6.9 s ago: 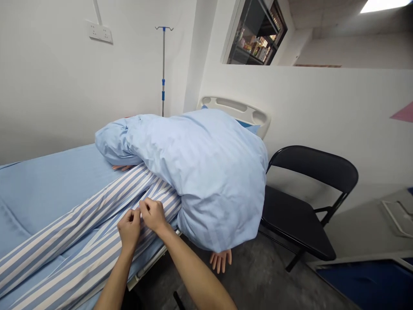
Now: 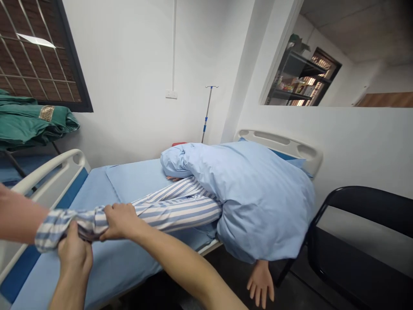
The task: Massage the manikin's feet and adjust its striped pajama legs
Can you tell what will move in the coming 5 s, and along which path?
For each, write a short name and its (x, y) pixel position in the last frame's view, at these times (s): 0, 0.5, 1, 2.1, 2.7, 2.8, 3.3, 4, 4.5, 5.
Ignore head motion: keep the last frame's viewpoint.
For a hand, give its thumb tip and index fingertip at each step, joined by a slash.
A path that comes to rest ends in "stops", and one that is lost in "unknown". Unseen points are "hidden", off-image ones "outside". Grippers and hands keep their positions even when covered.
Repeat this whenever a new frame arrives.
manikin leg in striped pajamas: (165, 194) (165, 194) (165, 194) (154, 181) (149, 180) (149, 180) (158, 171) (146, 182) (159, 173) (148, 183)
manikin leg in striped pajamas: (132, 218) (140, 250) hidden (155, 245) stops
left hand: (79, 219)/(78, 219) (88, 268)/(82, 277) unknown
right hand: (96, 239)/(107, 213) (103, 278)/(105, 252) (152, 224)/(153, 225) (153, 198)/(152, 197) (154, 196)/(153, 197) (154, 196)/(151, 196) (163, 185)/(164, 185) (154, 194)/(155, 195) (164, 184)/(164, 182) (155, 194)/(157, 195)

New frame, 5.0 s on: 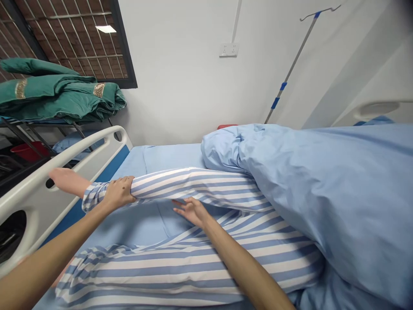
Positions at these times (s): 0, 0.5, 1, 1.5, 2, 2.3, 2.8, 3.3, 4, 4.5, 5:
manikin leg in striped pajamas: (174, 183) (173, 197) (173, 212) stops
manikin leg in striped pajamas: (177, 271) (177, 271) (177, 271) (164, 266) (167, 263) (182, 244) (186, 246) (167, 270) (192, 241) (178, 262) (173, 273)
left hand: (134, 195)/(135, 181) (136, 207)/(138, 196) (127, 263)/(135, 236) (87, 282)/(110, 257) (78, 285)/(102, 252) (121, 272)/(127, 242) (122, 271)/(130, 241) (65, 296)/(96, 256) (141, 274)/(142, 247) (96, 290)/(113, 256) (68, 309)/(96, 267)
right hand: (185, 200)/(187, 201) (179, 208)/(180, 208) (182, 222)/(181, 219) outside outside outside outside outside outside outside outside

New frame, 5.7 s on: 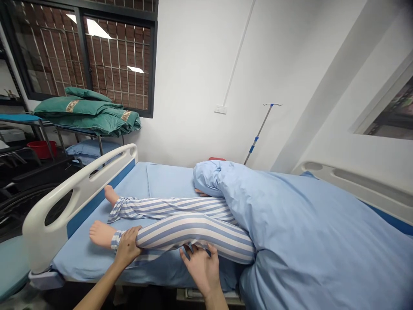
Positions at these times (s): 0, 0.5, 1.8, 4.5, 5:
manikin leg in striped pajamas: (181, 231) (177, 238) (167, 240) (156, 247) (156, 247)
left hand: (137, 246)/(142, 229) (129, 247)/(138, 231) (107, 236)/(120, 225) unknown
right hand: (207, 243)/(200, 240) (204, 249)/(197, 248) (182, 255)/(181, 253) unknown

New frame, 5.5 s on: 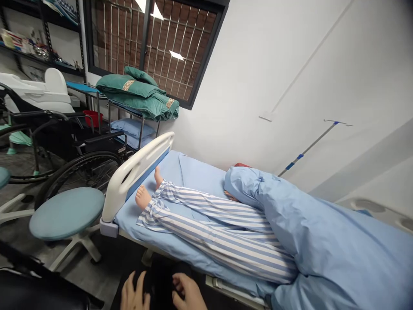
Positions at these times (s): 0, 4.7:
left hand: (143, 290)/(145, 274) (143, 187)/(141, 189)
right hand: (175, 295)/(170, 280) (167, 188)/(167, 187)

